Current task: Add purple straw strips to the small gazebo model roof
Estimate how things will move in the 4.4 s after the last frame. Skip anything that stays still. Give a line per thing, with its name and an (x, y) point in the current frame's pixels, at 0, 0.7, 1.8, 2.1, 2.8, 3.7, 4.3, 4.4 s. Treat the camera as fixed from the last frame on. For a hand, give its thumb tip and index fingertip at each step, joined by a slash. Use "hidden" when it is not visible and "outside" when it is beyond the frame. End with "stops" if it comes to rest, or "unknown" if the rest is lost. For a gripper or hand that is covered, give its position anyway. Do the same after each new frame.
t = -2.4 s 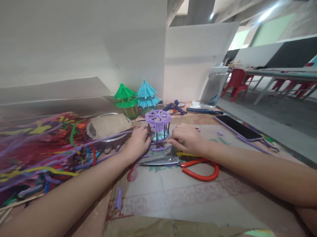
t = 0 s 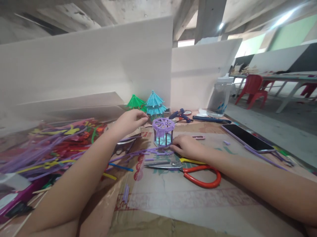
left hand: (149, 119)/(148, 121) (157, 133)/(156, 136) (155, 130)/(153, 135) (153, 130)/(155, 132) (148, 122)/(149, 122) (162, 125)/(164, 123) (163, 127)/(162, 128) (163, 126)/(162, 128)

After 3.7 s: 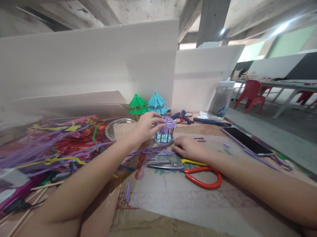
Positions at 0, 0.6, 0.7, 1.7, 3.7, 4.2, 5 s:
round metal plate with cardboard piece: (121, 130) (121, 130) (121, 130) (121, 130) hidden (121, 124) (121, 123)
left hand: (165, 125)/(166, 123) (166, 127)/(165, 128) (166, 126)/(165, 128) (154, 124)/(154, 125) unknown
right hand: (172, 147)/(176, 151) (172, 147)/(176, 151) (172, 147)/(176, 151) (172, 145)/(174, 148) (190, 128)/(189, 125) (190, 128)/(189, 126) (186, 122)/(185, 116)

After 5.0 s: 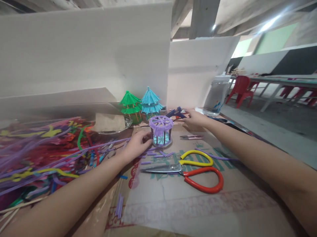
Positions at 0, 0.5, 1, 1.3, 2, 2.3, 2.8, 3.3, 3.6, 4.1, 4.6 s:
dark blue hot glue gun: (177, 113) (179, 109) (196, 113) (193, 124) (192, 126) (192, 127) (191, 128) (191, 127) stops
left hand: (152, 139)/(153, 137) (154, 141)/(153, 142) (153, 140)/(152, 142) stops
right hand: (182, 119)/(181, 113) (179, 116)/(179, 114) (186, 122)/(185, 120) (183, 133)/(183, 127) (181, 134)/(181, 130) (181, 134)/(183, 131) (181, 137)/(183, 133) (181, 135)/(182, 129) (181, 135)/(182, 130) (183, 133)/(185, 133) (184, 133)/(184, 131)

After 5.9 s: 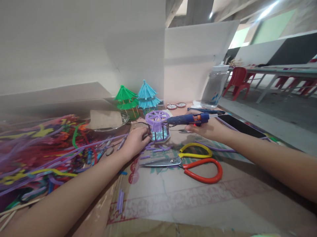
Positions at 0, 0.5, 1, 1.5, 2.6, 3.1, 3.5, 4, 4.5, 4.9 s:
dark blue hot glue gun: (190, 119) (190, 121) (190, 119) (192, 112) (177, 107) stops
short purple straw strip: hidden hidden hidden hidden hidden hidden (169, 137) (171, 124) stops
right hand: (180, 127)/(186, 123) (182, 129)/(189, 125) (181, 127)/(188, 123) (190, 118)/(187, 123) (184, 114)/(182, 109) (175, 142)/(170, 142) (172, 139)/(171, 142) (171, 122)/(173, 126) (169, 122)/(173, 131) (169, 124)/(172, 133)

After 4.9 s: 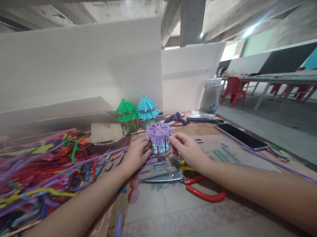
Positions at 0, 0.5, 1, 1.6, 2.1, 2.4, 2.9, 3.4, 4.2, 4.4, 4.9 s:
right hand: (168, 137)/(172, 145) (167, 136)/(171, 145) (165, 138)/(169, 146) (162, 140)/(167, 148) (164, 138)/(166, 149) (164, 139)/(168, 146) (163, 142)/(167, 148) (168, 135)/(173, 144) (165, 130)/(162, 132) (166, 133)/(165, 134) (163, 135)/(165, 136)

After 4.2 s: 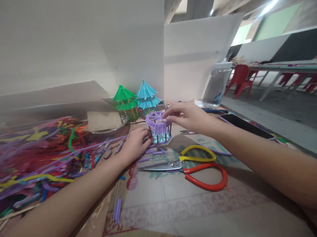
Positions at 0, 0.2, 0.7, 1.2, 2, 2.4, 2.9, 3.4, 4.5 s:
left hand: (152, 138)/(151, 140) (152, 138)/(151, 140) (153, 138)/(152, 140) (152, 139)/(150, 140) (152, 138)/(151, 140) (150, 136)/(149, 138) (152, 118)/(150, 121) (163, 123)/(158, 122) (160, 120)/(157, 125)
right hand: (166, 119)/(163, 121) (166, 123)/(165, 123) (163, 124)/(166, 125) (168, 132)/(166, 126) (169, 123)/(175, 120) (183, 113)/(195, 117) (181, 125)/(185, 127) stops

